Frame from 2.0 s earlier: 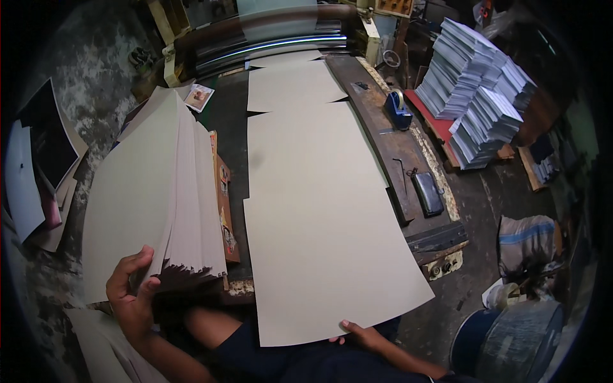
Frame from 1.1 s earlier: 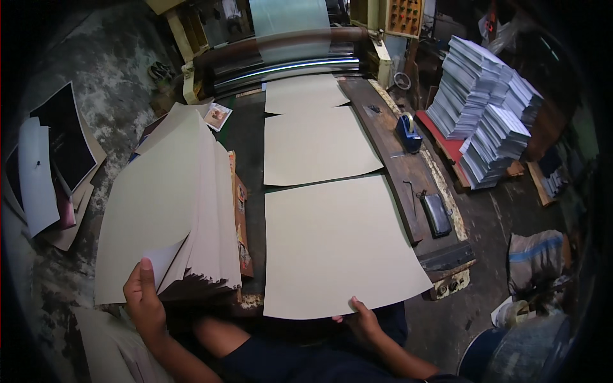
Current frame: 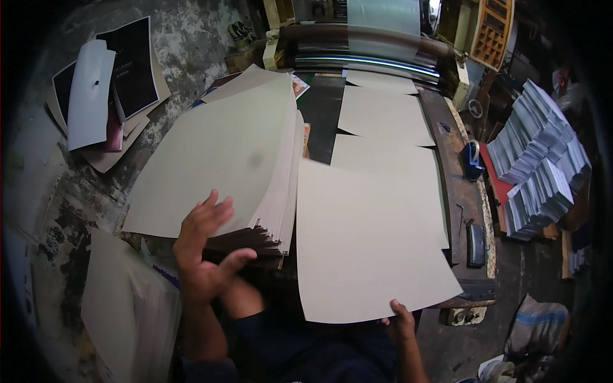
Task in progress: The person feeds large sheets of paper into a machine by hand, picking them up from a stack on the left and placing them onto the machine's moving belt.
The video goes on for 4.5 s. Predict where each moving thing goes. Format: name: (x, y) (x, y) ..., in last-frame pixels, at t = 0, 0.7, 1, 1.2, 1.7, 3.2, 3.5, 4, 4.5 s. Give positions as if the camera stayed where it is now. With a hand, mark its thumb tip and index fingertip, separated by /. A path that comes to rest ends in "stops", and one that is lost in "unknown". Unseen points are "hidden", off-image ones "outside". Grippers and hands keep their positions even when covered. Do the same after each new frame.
large beige paper sheet: (369, 241) (376, 264) (380, 264) (380, 253) (382, 219) (395, 136) stops
large beige paper sheet: (216, 158) (246, 166) (248, 159) (258, 148) (221, 151) (391, 272) (412, 266) (474, 250) (445, 256)
left hand: (259, 260)/(234, 217) (213, 183)/(210, 186) (226, 202)/(205, 197) (233, 217)/(214, 211) (208, 206)/(213, 220) (299, 303)/(307, 312) (298, 306)/(305, 315) (296, 273)/(306, 283) (290, 232)/(305, 239)
right hand: (396, 300)/(389, 298) (380, 320)/(370, 322) (379, 319)/(366, 319) (381, 308)/(367, 309) (390, 279)/(381, 276) (353, 352)/(354, 341) (364, 340)/(360, 331) (367, 311)/(366, 303) outside

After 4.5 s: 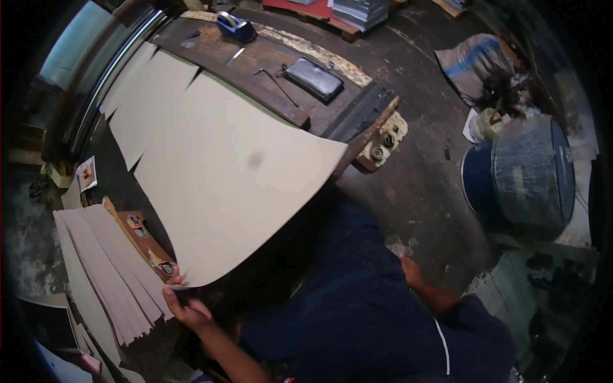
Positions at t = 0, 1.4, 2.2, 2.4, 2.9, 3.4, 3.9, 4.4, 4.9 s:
large beige paper sheet: (230, 177) (113, 351) (150, 228) (21, 200) stops
large beige paper sheet: (81, 292) (81, 292) (81, 292) (81, 292) (81, 292) (88, 327) (59, 311) (205, 214) (161, 182)
large beige paper sheet: hidden hidden hidden hidden hidden hidden outside outside (82, 344)
left hand: (164, 292)/(176, 280) (214, 301)/(224, 294) (188, 243)/(188, 239) (195, 258)/(184, 254) (110, 341)/(92, 322) (115, 358)/(116, 331) outside/(152, 374) (137, 368)/(117, 347) (117, 352)/(136, 354)
right hand: (401, 254)/(399, 261) (380, 237)/(379, 235) (318, 292)/(316, 281) (318, 297)/(317, 289) (317, 294)/(315, 291) (306, 288)/(305, 279) (167, 267)/(167, 256) (265, 243)/(265, 248) (220, 192)/(221, 205)

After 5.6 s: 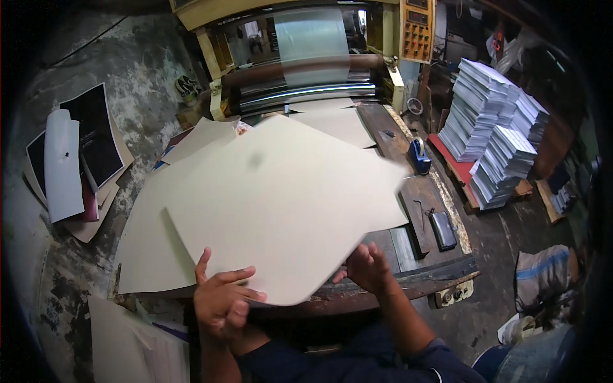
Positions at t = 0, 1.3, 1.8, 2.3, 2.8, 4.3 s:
large beige paper sheet: (273, 206) (343, 231) (300, 125) stops
large beige paper sheet: (151, 235) (180, 217) (274, 221) (343, 264) (349, 275) (306, 160)
large beige paper sheet: hidden hidden (154, 235) (154, 235) (193, 218) (330, 245)
left hand: (248, 299)/(255, 300) (198, 255)/(203, 261) (265, 330)/(265, 311) (228, 281)/(210, 250) (197, 261)/(203, 253) (259, 300)/(253, 289)
right hand: (368, 242)/(337, 233) (358, 277)/(349, 280) (386, 268)/(353, 257) (360, 308)/(351, 313) (356, 335)/(345, 339) (374, 289)/(365, 289)

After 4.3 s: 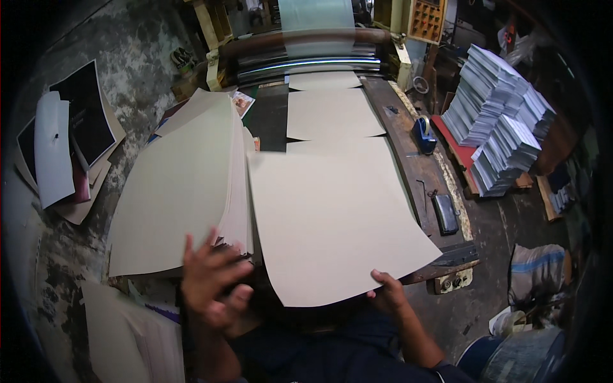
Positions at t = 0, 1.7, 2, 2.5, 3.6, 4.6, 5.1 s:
large beige paper sheet: (335, 225) (324, 151) stops
large beige paper sheet: (174, 191) (210, 179) (294, 228) (343, 245) (350, 243) (307, 175) (307, 175)
large beige paper sheet: hidden hidden (156, 208) (156, 208) (180, 185) (272, 201) (325, 248)
left hand: (253, 286)/(248, 273) (184, 257)/(192, 244) (289, 324)/(289, 322) (204, 239)/(185, 227) (192, 243)/(185, 232) (263, 307)/(261, 309) (388, 348)/(384, 333)
right hand: (376, 272)/(366, 270) (376, 276)/(363, 274) (395, 267)/(377, 257) (365, 294)/(359, 297) (366, 297)/(352, 301) (395, 252)/(366, 238) (362, 290)/(353, 296)

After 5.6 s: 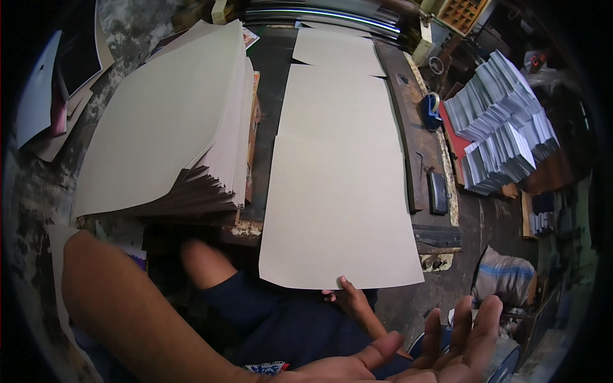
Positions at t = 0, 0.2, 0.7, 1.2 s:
large beige paper sheet: (338, 213) (337, 212) (340, 182) (343, 152)
left hand: (414, 332)/(460, 307) (404, 330)/(462, 311) (295, 205)/(340, 152) (176, 177)/(192, 140)
right hand: (342, 276)/(329, 279) (340, 276)/(327, 278) (348, 237)/(333, 241) (348, 199)/(335, 202)

